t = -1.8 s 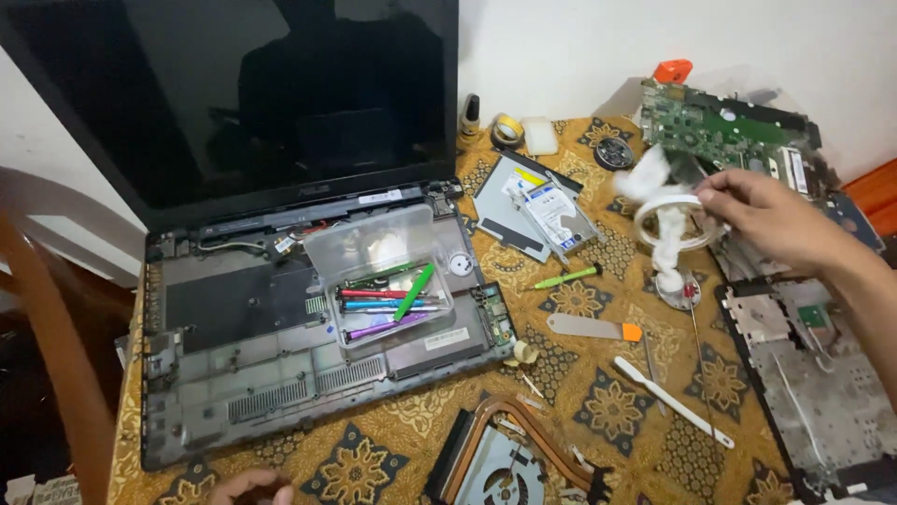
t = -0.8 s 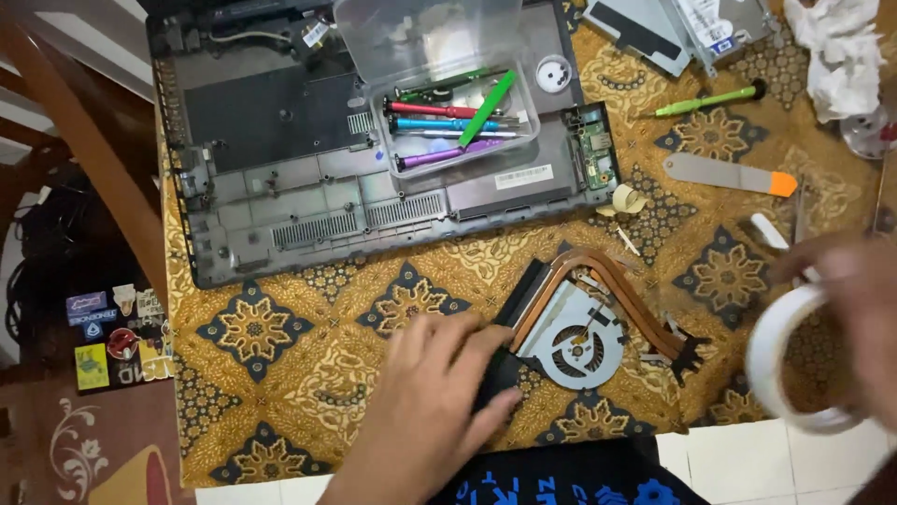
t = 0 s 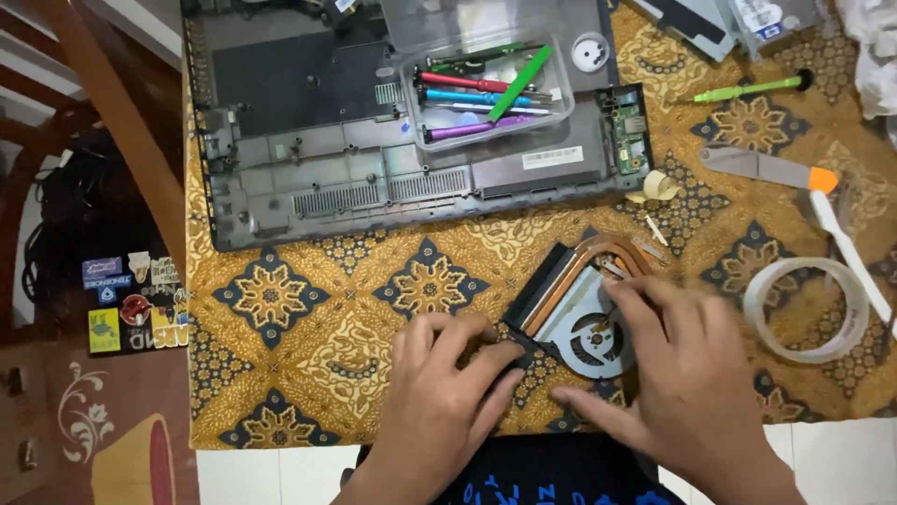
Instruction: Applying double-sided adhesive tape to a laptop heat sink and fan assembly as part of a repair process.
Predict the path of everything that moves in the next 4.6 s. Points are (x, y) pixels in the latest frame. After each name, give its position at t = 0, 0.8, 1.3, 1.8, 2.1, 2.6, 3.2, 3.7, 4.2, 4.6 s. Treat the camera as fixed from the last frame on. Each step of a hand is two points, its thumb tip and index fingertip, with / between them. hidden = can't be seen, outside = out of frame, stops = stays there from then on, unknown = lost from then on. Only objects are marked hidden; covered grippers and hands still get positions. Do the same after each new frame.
copper pipe heat sink: (589, 252) (595, 246) (590, 247) (590, 250) (601, 243) (604, 242) (604, 242) (604, 242) (619, 242) (610, 242)
laptop cooling fan: (589, 334) (604, 324) (607, 336) (611, 365) (599, 383) (598, 389) (606, 396) (612, 402) (641, 391) (622, 391)
left hand: (523, 373)/(516, 345) (526, 356)/(495, 316) (530, 332)/(533, 279) (542, 319)/(533, 257) (535, 302)/(538, 265) (560, 356)/(566, 346) (560, 350)/(557, 365) (580, 352)/(549, 385) (571, 311)/(556, 282) (561, 308)/(544, 256)
right hand: (558, 390)/(614, 280) (582, 368)/(616, 276) (581, 378)/(620, 285) (594, 414)/(641, 315) (578, 434)/(636, 336) (564, 441)/(633, 342) (575, 452)/(647, 346) (572, 453)/(646, 358) (605, 441)/(681, 342) (586, 429)/(647, 340)

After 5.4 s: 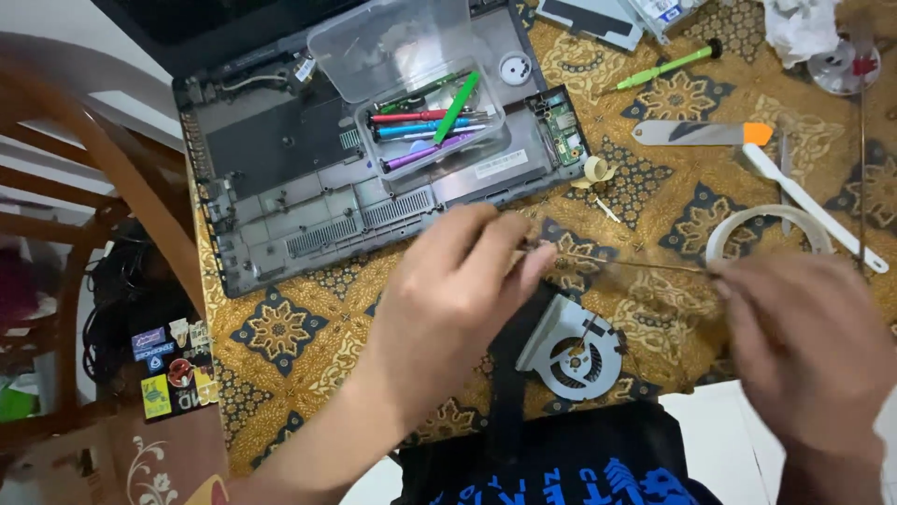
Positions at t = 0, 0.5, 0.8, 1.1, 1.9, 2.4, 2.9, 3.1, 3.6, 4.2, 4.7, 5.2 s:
copper pipe heat sink: (596, 261) (495, 338) (491, 342) (483, 346) (383, 375) (358, 393) (330, 396) (338, 391) (344, 398) (298, 419) (337, 397) (345, 383)
laptop cooling fan: (569, 353) (569, 353) (569, 353) (569, 353) (569, 353) (569, 353) (569, 353) (569, 353) (569, 353) (569, 353) (541, 345) (563, 288)
left hand: (545, 251)/(522, 225) (386, 273)/(390, 209) (381, 338)/(359, 195) (359, 357)/(339, 199) (322, 280)/(331, 234) (275, 324)/(281, 271) (246, 353)/(233, 308) (261, 354)/(249, 307) (271, 354)/(260, 306) (222, 370)/(211, 328) (264, 341)/(255, 293) (277, 327)/(268, 284)
right hand: (715, 292)/(714, 268) (607, 262)/(610, 244) (606, 263)/(605, 242) (599, 273)/(601, 246) (527, 408)/(518, 358) (627, 306)/(554, 324) (761, 308)/(742, 358) (833, 287)/(814, 305) (851, 303)/(852, 276) (634, 309)/(614, 253) (544, 413)/(558, 285) (578, 345)/(552, 233)

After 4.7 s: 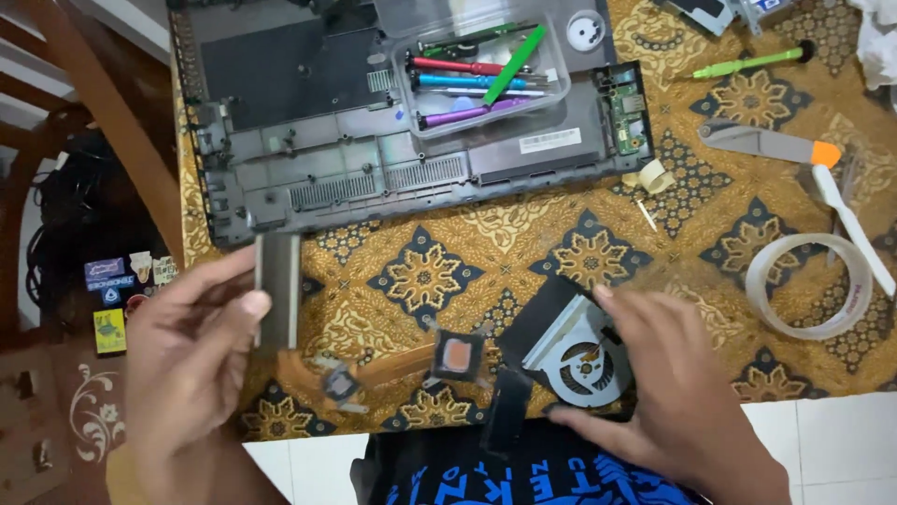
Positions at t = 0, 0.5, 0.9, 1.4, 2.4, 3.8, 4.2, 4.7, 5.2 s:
copper pipe heat sink: (339, 379) (345, 363) (389, 385) (564, 306) (585, 238) (608, 242) (703, 231) (649, 264) (618, 289)
laptop cooling fan: (577, 355) (603, 294) (609, 285) stops
left hand: (263, 308)/(256, 251) (279, 293)/(271, 241) (324, 301)/(324, 240) (450, 308)/(432, 245) (519, 315)/(532, 334) (507, 365)/(520, 324) (577, 363)/(590, 300) (556, 357)/(531, 288) (518, 371)/(484, 306)
right hand: (560, 422)/(602, 291) (608, 356)/(598, 231) (613, 377)/(614, 230) (845, 330)/(747, 275) (719, 277)/(732, 205) (756, 311)/(784, 251) (894, 343)/outside (798, 396)/outside (774, 413)/outside

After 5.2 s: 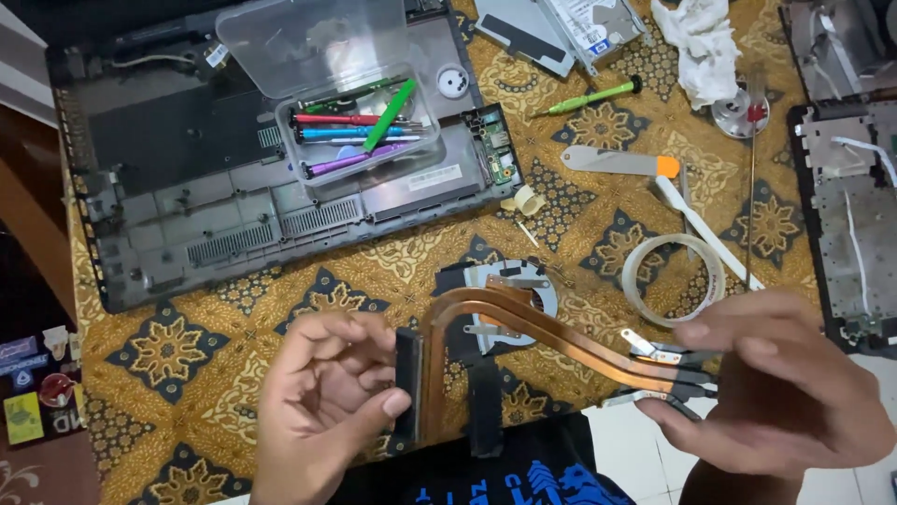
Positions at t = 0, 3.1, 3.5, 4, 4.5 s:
copper pipe heat sink: (484, 307) (495, 467) (499, 472) (501, 474) (504, 466)
left hand: (402, 396)/(363, 339) (373, 493)/(369, 429) (370, 494)/(361, 432) (377, 487)/(366, 426) (383, 467)/(367, 412)
right hand: (636, 399)/(746, 336) (667, 372)/(685, 304) (629, 380)/(654, 316) (622, 381)/(650, 310) (640, 374)/(665, 299)

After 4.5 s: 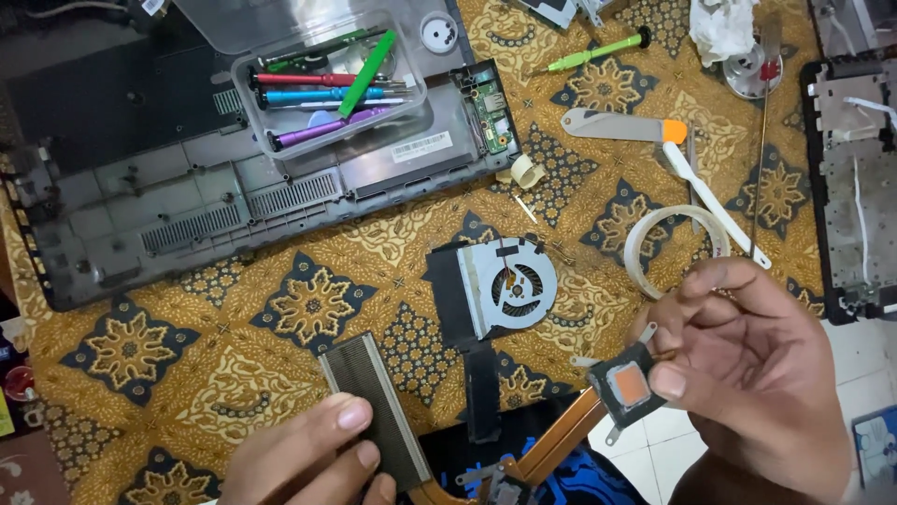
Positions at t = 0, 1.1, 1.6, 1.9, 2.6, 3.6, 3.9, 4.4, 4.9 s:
copper pipe heat sink: (512, 474) (477, 239) (475, 227) (474, 226) (478, 218) (477, 216) (477, 216) (471, 215) (469, 214)
left hand: (380, 475)/(359, 418) (437, 343)/(419, 278) (434, 326)/(411, 258) (433, 320)/(411, 254) (436, 310)/(432, 273) (441, 312)/(427, 282) (439, 313)/(422, 276) (432, 316)/(417, 278) (428, 316)/(415, 276)
right hand: (657, 371)/(683, 288) (630, 232)/(648, 206) (617, 222)/(636, 201) (617, 225)/(638, 203) (621, 220)/(643, 203) stops

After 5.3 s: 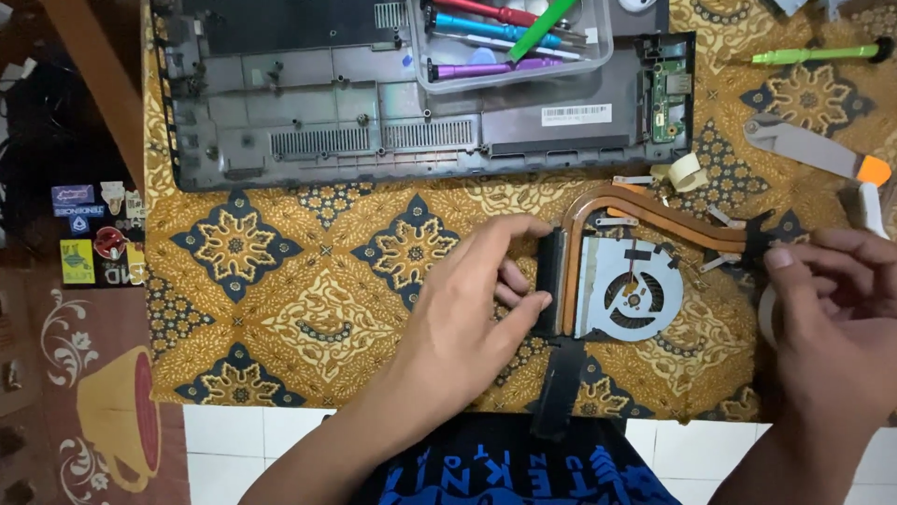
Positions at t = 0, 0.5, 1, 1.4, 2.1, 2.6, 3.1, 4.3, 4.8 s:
white double-sided tape roll: (771, 314) (771, 314) (771, 314) (771, 314) (771, 314) (771, 314) hidden outside (595, 365)
copper pipe heat sink: (605, 202) (609, 202) (609, 203) (609, 205) (605, 214) (519, 246) (363, 444) (382, 352) (411, 367)
left hand: (541, 298)/(543, 232) (542, 309)/(544, 245) (544, 317)/(543, 244) (548, 307)/(525, 244) (538, 346)/(537, 229) (409, 444)/(426, 274) (158, 324)/(166, 437) (296, 228)/(298, 308) (367, 360)/(372, 289)
right hand: (778, 249)/(824, 239) (761, 251)/(824, 237) (764, 253)/(825, 239) (753, 257)/(817, 233) (767, 328)/(813, 266) (814, 296)/(838, 254) (574, 328)/(565, 306) outside (646, 439)/(690, 324)

